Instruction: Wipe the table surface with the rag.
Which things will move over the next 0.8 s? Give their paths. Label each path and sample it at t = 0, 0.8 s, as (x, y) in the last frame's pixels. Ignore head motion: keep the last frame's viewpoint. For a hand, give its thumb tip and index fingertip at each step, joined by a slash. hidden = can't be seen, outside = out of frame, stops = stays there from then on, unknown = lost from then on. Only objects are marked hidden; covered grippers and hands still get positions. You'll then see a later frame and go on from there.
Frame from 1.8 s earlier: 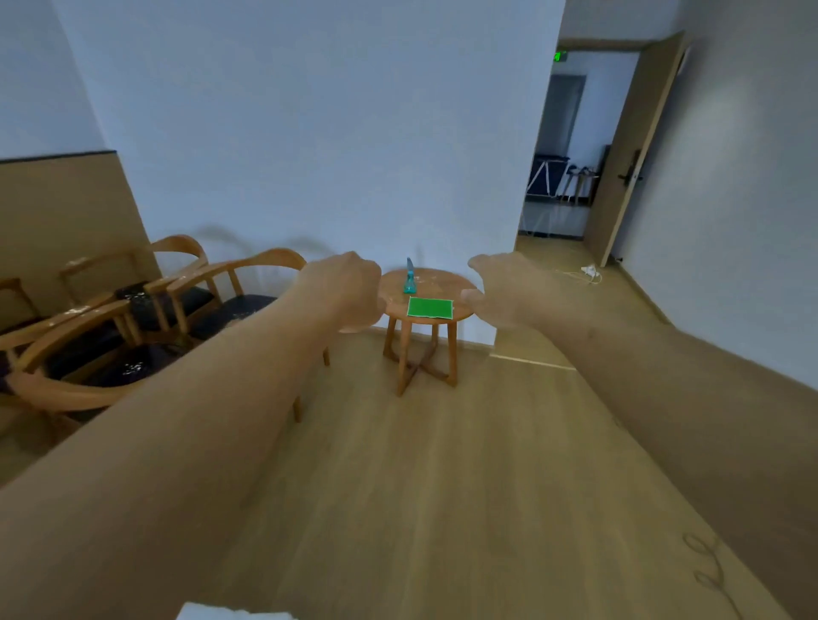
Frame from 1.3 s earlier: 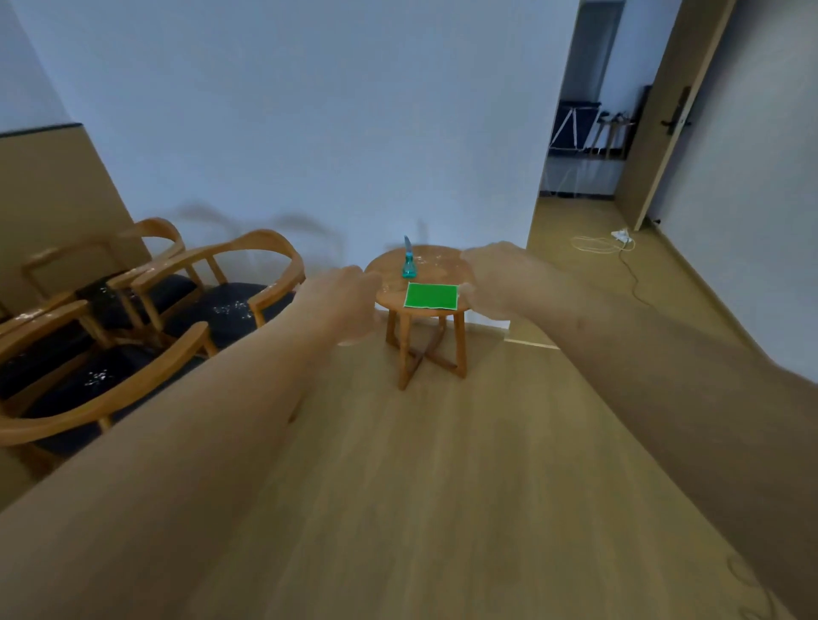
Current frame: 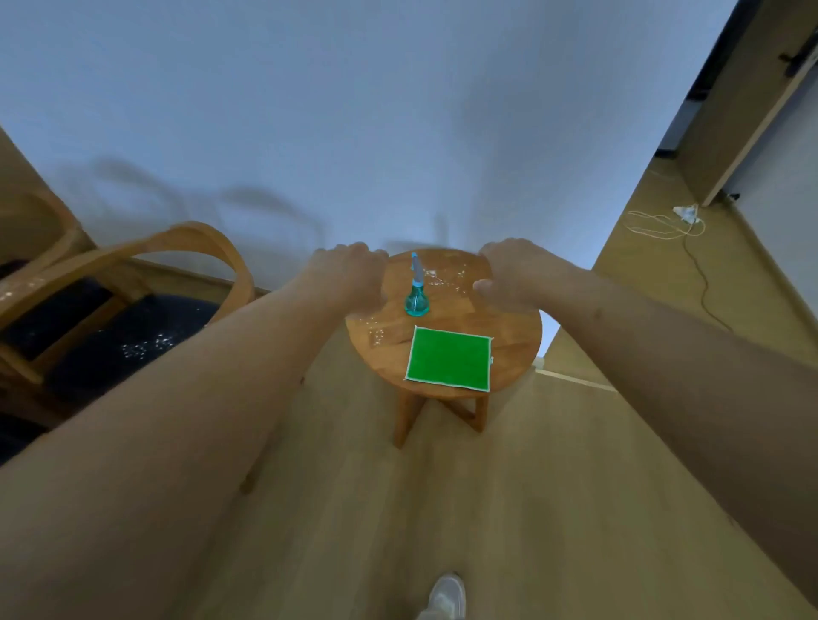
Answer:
left hand: (380, 284)/(378, 254) (406, 270)/(407, 267)

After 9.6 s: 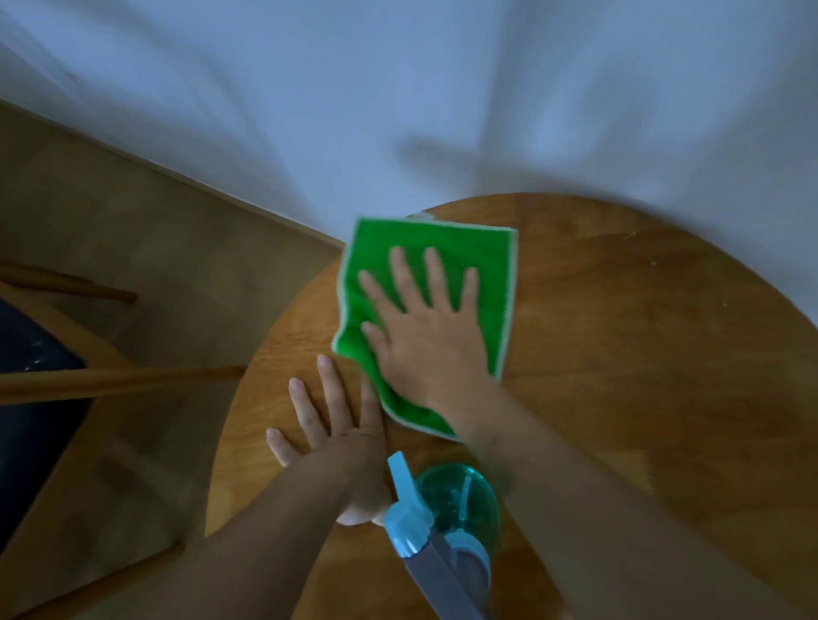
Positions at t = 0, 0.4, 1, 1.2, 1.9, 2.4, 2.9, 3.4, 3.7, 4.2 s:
green rag with white trim: (428, 320) (639, 326) (441, 320) (612, 318) (496, 278) (739, 391) (469, 315) (732, 458) (550, 295) (491, 278)
left hand: (383, 503)/(358, 367) (388, 480)/(358, 357) (391, 514)/(360, 363) (398, 526)/(368, 360) (391, 523)/(370, 365) (397, 512)/(368, 364) (398, 530)/(366, 364) (381, 510)/(365, 364) (379, 504)/(362, 362) (398, 510)/(361, 357)
right hand: (367, 314)/(368, 262) (581, 299)/(610, 256) (396, 324)/(384, 281) (559, 297)/(586, 250) (442, 264)/(450, 215) (679, 329)/(742, 308) (417, 318)/(413, 268) (676, 381)/(741, 372) (488, 267)/(525, 224) (426, 253)/(443, 207)

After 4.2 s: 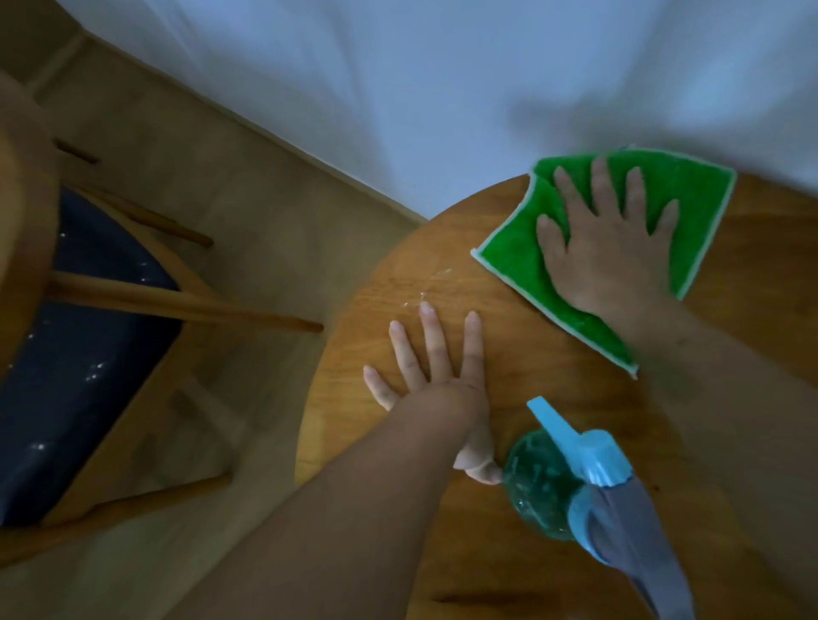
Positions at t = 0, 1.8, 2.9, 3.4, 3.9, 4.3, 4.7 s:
green rag with white trim: (611, 249) (437, 299) (381, 390) outside outside outside outside
teal spray bottle: (585, 509) (674, 367) (627, 408) stops
left hand: (478, 472)/(461, 312) (469, 280)/(435, 222) (418, 393)/(410, 321) unknown
right hand: (544, 213)/(566, 168) (597, 368)/(618, 365) (511, 514)/(507, 466) (371, 590)/(372, 503) (360, 613)/(390, 518) outside/(486, 547) (583, 609)/(654, 560)

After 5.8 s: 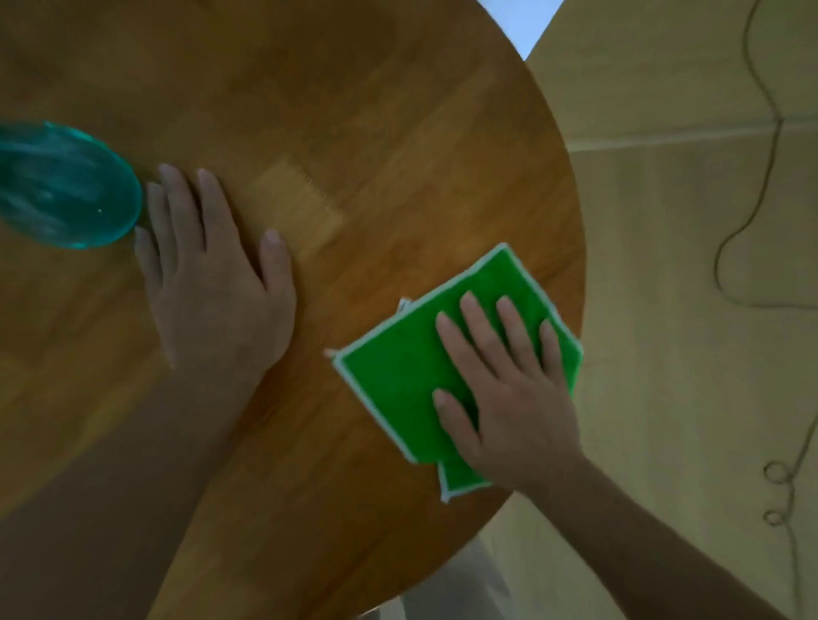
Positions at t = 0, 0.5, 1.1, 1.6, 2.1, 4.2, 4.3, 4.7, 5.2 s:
green rag with white trim: (467, 371) (496, 245) (431, 76) (415, 49) outside outside (59, 25) (353, 41) (343, 277)
left hand: (265, 227)/(189, 169) (263, 227)/(185, 171) (268, 226)/(194, 172) (267, 229)/(202, 182) (272, 234)/(206, 189) unknown
right hand: (435, 386)/(439, 314) (459, 240)/(491, 178) (367, 39)/outside (346, 18)/outside outside outside outside (283, 27)/outside (273, 301)/(307, 214)

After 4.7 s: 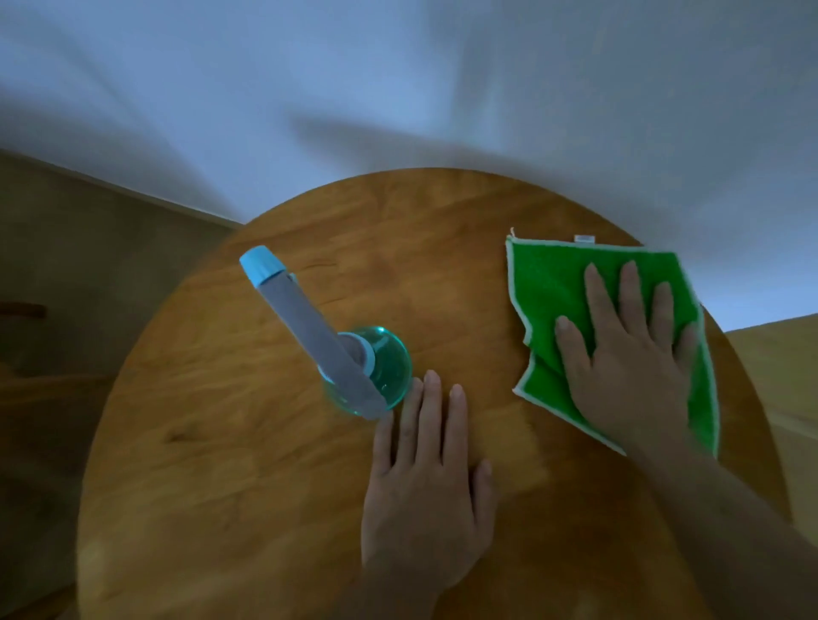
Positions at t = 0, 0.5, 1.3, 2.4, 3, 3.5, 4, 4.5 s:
green rag with white trim: (613, 345) (525, 535) (210, 399) (435, 525) outside outside outside outside
left hand: (483, 462)/(449, 394) (454, 449)/(449, 386) (104, 493)/(109, 420) outside/(248, 522) outside outside outside outside
right hand: (564, 317)/(595, 266) (452, 518)/(508, 447) (142, 415)/(143, 343) (394, 504)/(430, 429) outside outside/(545, 606) outside outside/(505, 606)

